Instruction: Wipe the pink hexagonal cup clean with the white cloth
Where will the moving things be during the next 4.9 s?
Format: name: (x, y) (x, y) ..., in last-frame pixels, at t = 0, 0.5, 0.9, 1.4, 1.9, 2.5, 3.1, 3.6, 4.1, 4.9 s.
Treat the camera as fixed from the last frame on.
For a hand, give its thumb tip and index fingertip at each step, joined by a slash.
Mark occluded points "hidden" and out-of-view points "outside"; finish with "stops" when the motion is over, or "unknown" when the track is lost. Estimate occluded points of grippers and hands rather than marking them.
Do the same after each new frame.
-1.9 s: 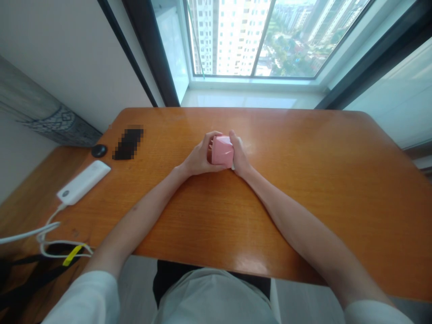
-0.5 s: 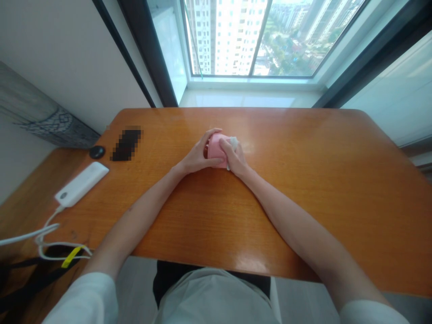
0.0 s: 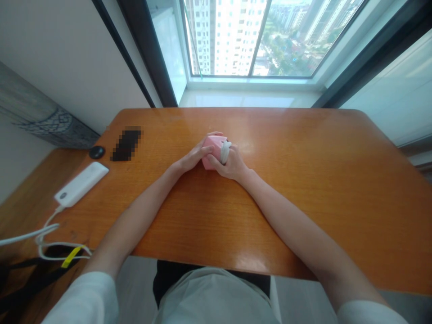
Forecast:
pink hexagonal cup: (213, 152) (214, 152) (214, 152) (227, 145) (230, 146) (227, 154) (227, 153) (216, 152) (208, 153) (206, 145)
white cloth: (225, 151) (225, 151) (224, 149) (235, 152) (244, 155) (241, 157) (235, 158) (229, 159) (217, 160) (266, 126)
left hand: (214, 149)/(222, 137) (210, 144)/(221, 136) (209, 143)/(222, 136) (226, 169)/(225, 132) (227, 172)/(222, 129) (225, 171)/(235, 152) (230, 173)/(231, 144) (224, 155)/(221, 136) unknown
right hand: (204, 155)/(222, 163) (206, 150)/(221, 161) (209, 145)/(221, 159) unknown

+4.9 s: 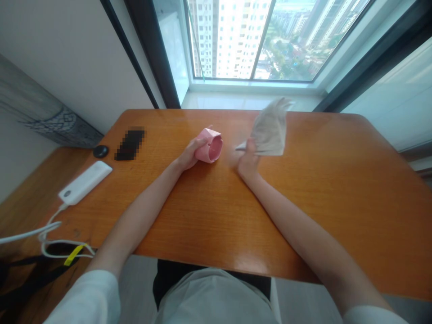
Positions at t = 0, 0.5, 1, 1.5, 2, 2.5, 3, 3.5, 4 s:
pink hexagonal cup: (209, 146) (211, 156) (217, 144) (210, 141) (208, 142) stops
white cloth: (269, 129) (219, 145) (227, 138) (220, 138) stops
left hand: (207, 136)/(215, 133) (217, 147)/(219, 146) (220, 154)/(219, 131) (219, 148)/(213, 128) (218, 148)/(213, 130) (216, 146)/(214, 133) (216, 146)/(216, 136) (217, 146)/(216, 134) (217, 146)/(215, 133)
right hand: (246, 135)/(233, 133) (215, 149)/(215, 131) (225, 142)/(228, 124) (219, 148)/(215, 127) (214, 149)/(212, 128) (212, 152)/(209, 131) (213, 152)/(209, 132) (213, 150)/(211, 130) (214, 150)/(212, 130)

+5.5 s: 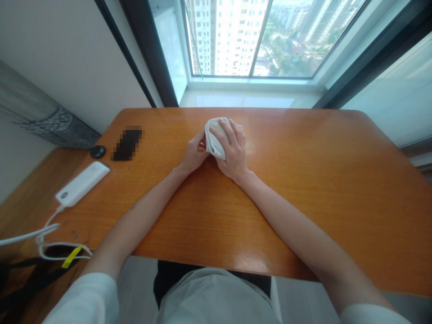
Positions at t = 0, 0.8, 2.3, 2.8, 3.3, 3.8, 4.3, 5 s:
pink hexagonal cup: (205, 142) (217, 137) (217, 138) (216, 138) (217, 138) (216, 137) (216, 137) (205, 141)
white cloth: (216, 138) (236, 127) (236, 128) (234, 127) (237, 127) (232, 127) (235, 126) (217, 136)
right hand: (213, 149)/(210, 128) (234, 132)/(228, 117) (233, 133)/(227, 117) (231, 134)/(226, 118) (234, 132)/(227, 118) (229, 135)/(226, 117) (232, 134)/(229, 116) (213, 147)/(210, 128)

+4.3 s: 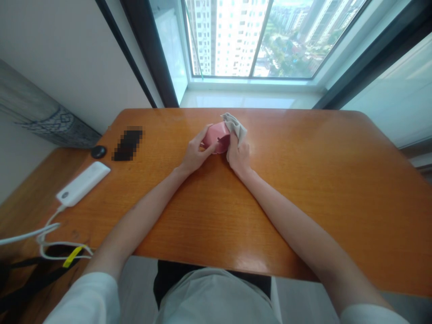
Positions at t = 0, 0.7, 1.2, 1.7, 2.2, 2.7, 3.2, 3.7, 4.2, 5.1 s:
pink hexagonal cup: (217, 138) (205, 142) (203, 144) (216, 138) (209, 142) (221, 139) stops
white cloth: (236, 127) (217, 137) (215, 138) (232, 127) (221, 135) (241, 128) (239, 127) (237, 128) (232, 130) (236, 128)
left hand: (219, 144)/(213, 126) (217, 145)/(214, 129) (217, 145)/(215, 136) (217, 144)/(212, 127) (220, 152)/(217, 142) (222, 148)/(215, 130) stops
right hand: (232, 134)/(229, 117) (214, 147)/(210, 128) (212, 150)/(207, 130) (231, 134)/(228, 118) (215, 148)/(213, 128) (241, 128)/(231, 121) (235, 134)/(230, 117) (235, 133)/(229, 118) (229, 137)/(225, 120) (234, 136)/(229, 118)

